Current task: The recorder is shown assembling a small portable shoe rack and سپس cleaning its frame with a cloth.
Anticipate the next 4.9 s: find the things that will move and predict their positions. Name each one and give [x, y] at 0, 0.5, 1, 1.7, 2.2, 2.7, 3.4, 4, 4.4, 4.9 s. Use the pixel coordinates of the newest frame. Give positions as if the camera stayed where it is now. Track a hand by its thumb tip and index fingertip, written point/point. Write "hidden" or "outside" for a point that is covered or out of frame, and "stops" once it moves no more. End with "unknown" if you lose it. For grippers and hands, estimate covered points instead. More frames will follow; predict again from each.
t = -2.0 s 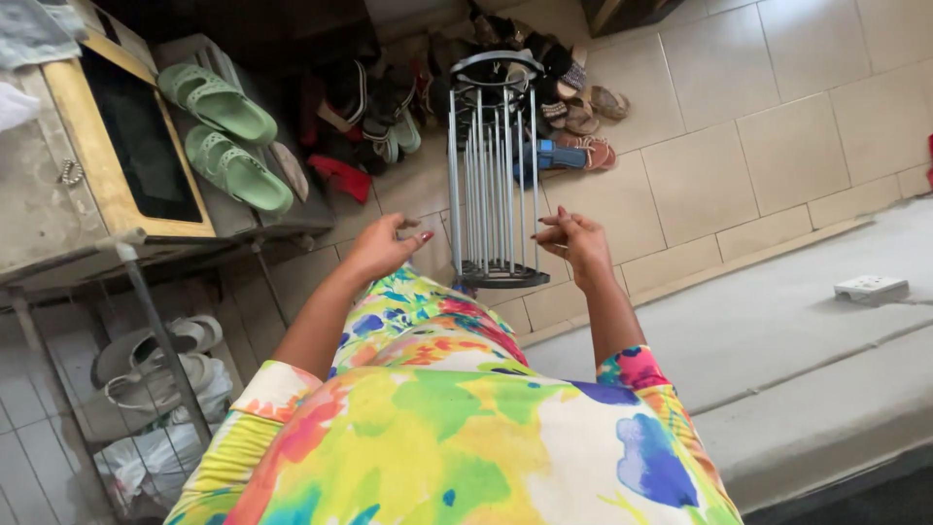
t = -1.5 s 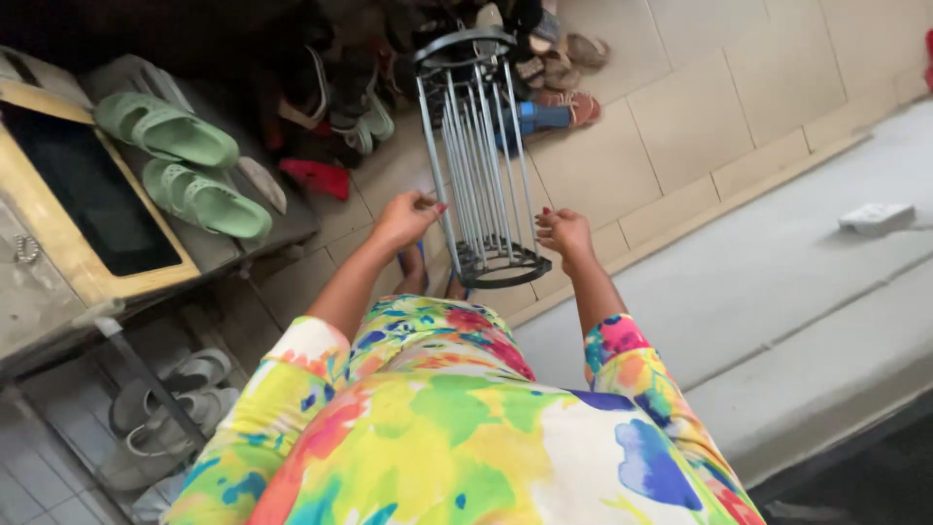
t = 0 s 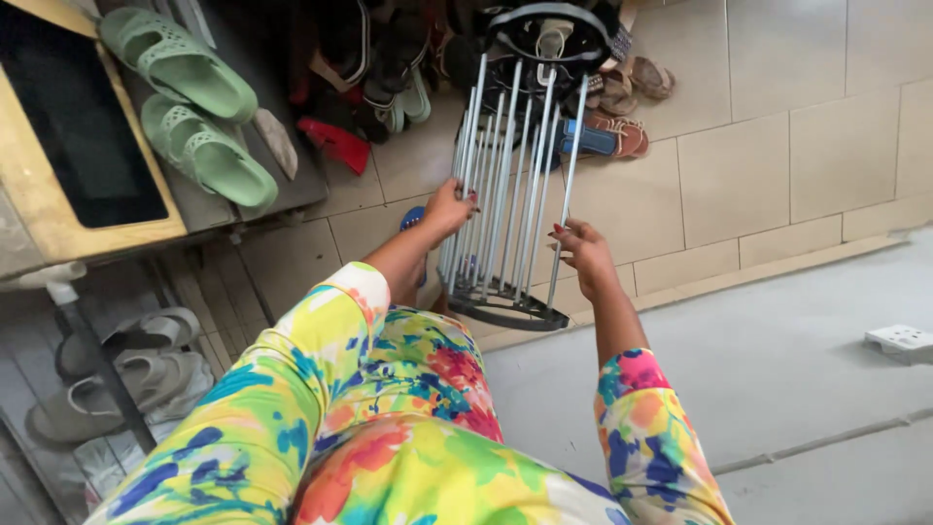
black shoe rack with silver rods: [518, 175] [472, 138] [358, 103] [228, 90] [341, 108] [423, 150] outside outside outside outside
left hand: [474, 197]/[468, 189] [397, 124]/[413, 105] [259, 196]/[255, 178] [190, 201]/[100, 163] [132, 177]/[94, 132] [115, 259]/[62, 190] outside outside outside outside
right hand: [561, 233]/[565, 221] [526, 204]/[517, 199] [441, 83]/[419, 107] [208, 114]/[191, 60] [284, 228]/[271, 153] [623, 186]/[641, 170] [293, 514]/[258, 387] unknown

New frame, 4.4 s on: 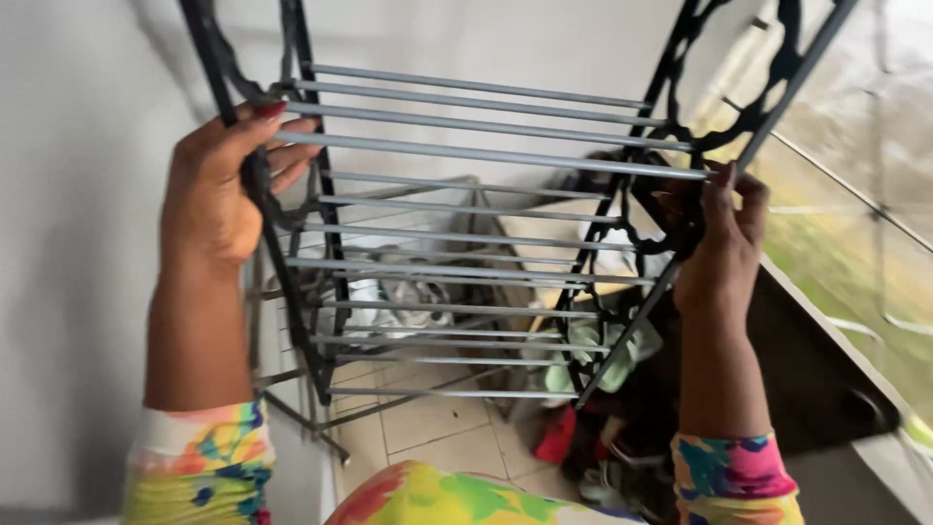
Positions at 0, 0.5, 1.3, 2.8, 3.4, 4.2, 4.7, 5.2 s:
black shoe rack with silver rods: [474, 211] [397, 121] [421, 122] [413, 155] [405, 154] [406, 156] [410, 159] [411, 177]
left hand: [262, 124]/[277, 112] [188, 63]/[202, 55] [213, 115]/[217, 98] [209, 126]/[221, 141] [227, 128]/[235, 129] [227, 119]/[241, 121] [219, 137]/[235, 153] unknown
right hand: [721, 176]/[714, 174] [610, 72]/[593, 80] [561, 44]/[556, 51] [582, 82]/[575, 86] [591, 89]/[581, 97] [578, 88]/[570, 91] [581, 94]/[571, 97] [573, 100]/[567, 101]

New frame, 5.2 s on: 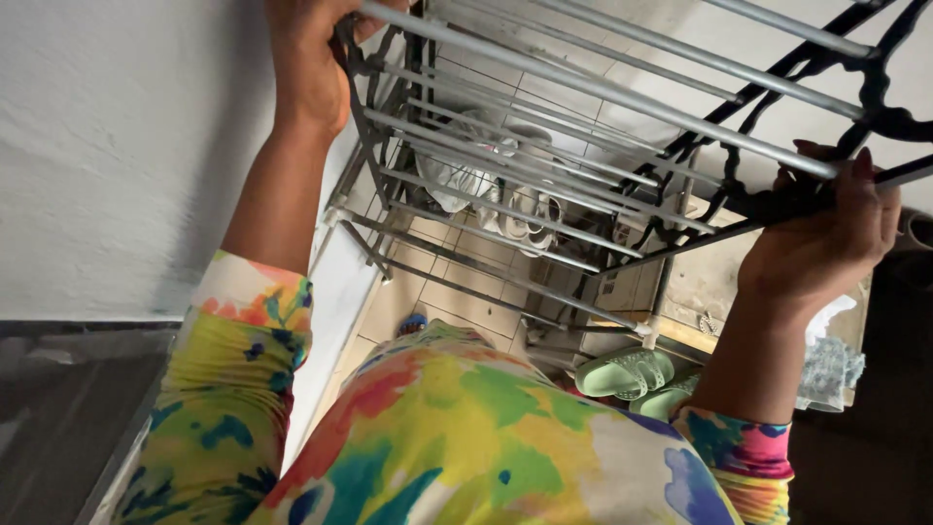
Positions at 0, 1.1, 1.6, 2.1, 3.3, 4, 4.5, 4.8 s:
black shoe rack with silver rods: [561, 131] [556, 121] [552, 129] [577, 124] [589, 128] stops
right hand: [852, 178]/[841, 172] [848, 162]/[814, 158] [885, 175]/[838, 160] [930, 174]/[908, 134] [910, 198]/[863, 155] [892, 197]/[854, 170] [909, 200]/[864, 169] [915, 210]/[866, 176]

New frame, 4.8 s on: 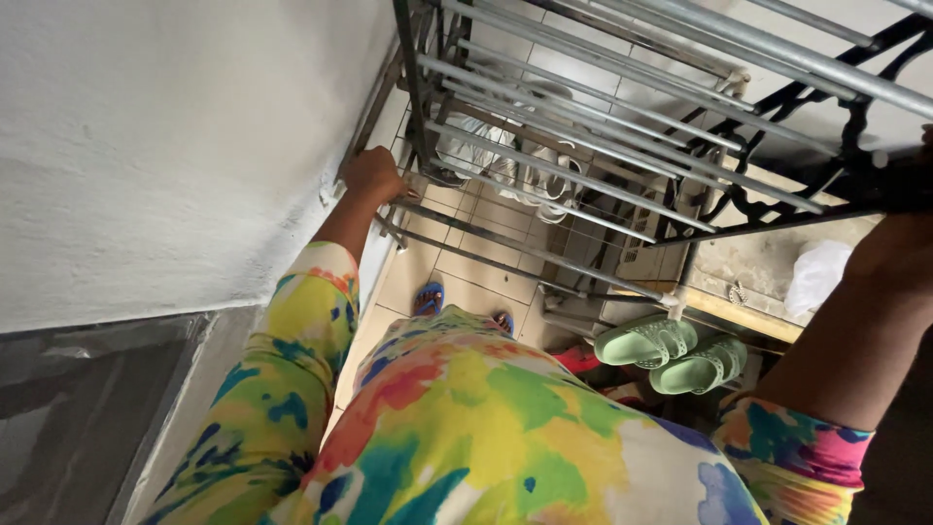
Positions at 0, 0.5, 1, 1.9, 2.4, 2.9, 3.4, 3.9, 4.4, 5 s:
black shoe rack with silver rods: [620, 114] [610, 105] [615, 99] [598, 103] [599, 95] [594, 98] [602, 96] [620, 105] [623, 123] [614, 120]
left hand: [409, 195]/[387, 184] [433, 142]/[414, 110] [418, 87]/[417, 55] [404, 88]/[409, 54] [404, 98]/[406, 76] [406, 99]/[407, 76] [405, 83]/[407, 59] [433, 95]/[433, 72] [433, 115]/[434, 85] [427, 121]/[426, 110]
right hand: outside/[917, 168] outside/[923, 189] outside/[923, 167] outside/[887, 155] outside/[880, 174] outside/[912, 141] outside outside outside/[913, 204] outside

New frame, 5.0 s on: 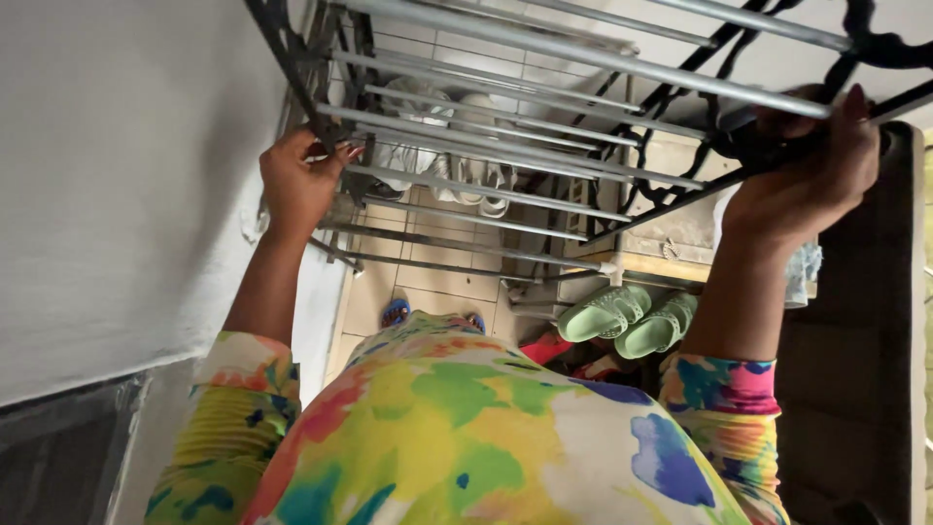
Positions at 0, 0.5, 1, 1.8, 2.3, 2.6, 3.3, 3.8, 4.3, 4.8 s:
black shoe rack with silver rods: [518, 117] [536, 112] [554, 80] [546, 101] [548, 82] [542, 69] [503, 84] stops
left hand: [345, 149]/[342, 137] [353, 146]/[343, 138] [370, 96]/[342, 54] [371, 85]/[359, 63] [362, 79]/[357, 72] [348, 90]/[338, 91] [630, 258]/[615, 198] [533, 316]/[530, 246] [405, 257]/[424, 259] [366, 81]/[315, 28]
right hand: [875, 128]/[841, 99] [856, 116]/[813, 115] [846, 113]/[836, 98] [779, 143]/[822, 129] [728, 153]/[740, 126] [718, 147]/[729, 121] [574, 259]/[607, 192] [669, 386]/[595, 280] [534, 333]/[531, 321] [535, 289]/[552, 265]

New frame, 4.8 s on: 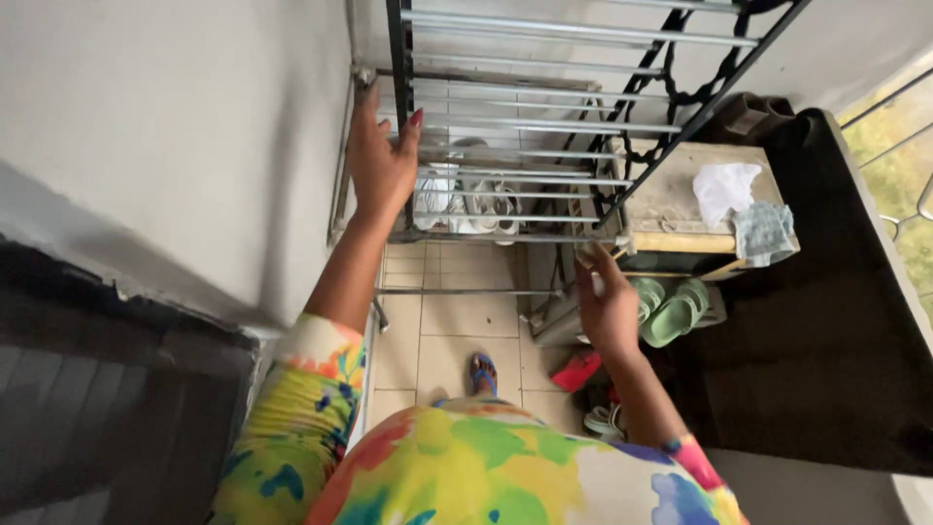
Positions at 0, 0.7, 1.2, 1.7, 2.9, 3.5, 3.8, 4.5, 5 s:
black shoe rack with silver rods: [532, 117] [532, 108] [517, 131] [513, 106] [513, 106] [513, 106] [513, 106] [513, 106] [545, 123]
grey-blue cloth: [764, 233] [764, 233] [764, 233] [764, 233] [801, 196] [860, 198] [763, 204] [630, 210] [740, 122]
left hand: [419, 119]/[378, 86] [409, 102]/[398, 102] [405, 121]/[370, 100] [498, 249]/[535, 260] [716, 249]/[715, 248] [707, 252]/[710, 245] [695, 256]/[679, 205] [517, 187]/[506, 159] [442, 92]/[428, 70]
right hand: [580, 267]/[590, 245] [511, 156]/[508, 140] [655, 246]/[663, 233] [540, 303]/[576, 273] [764, 223]/[812, 224] [875, 222]/[875, 215] [785, 211]/[762, 196] [613, 213]/[654, 184] [733, 141]/[762, 99]

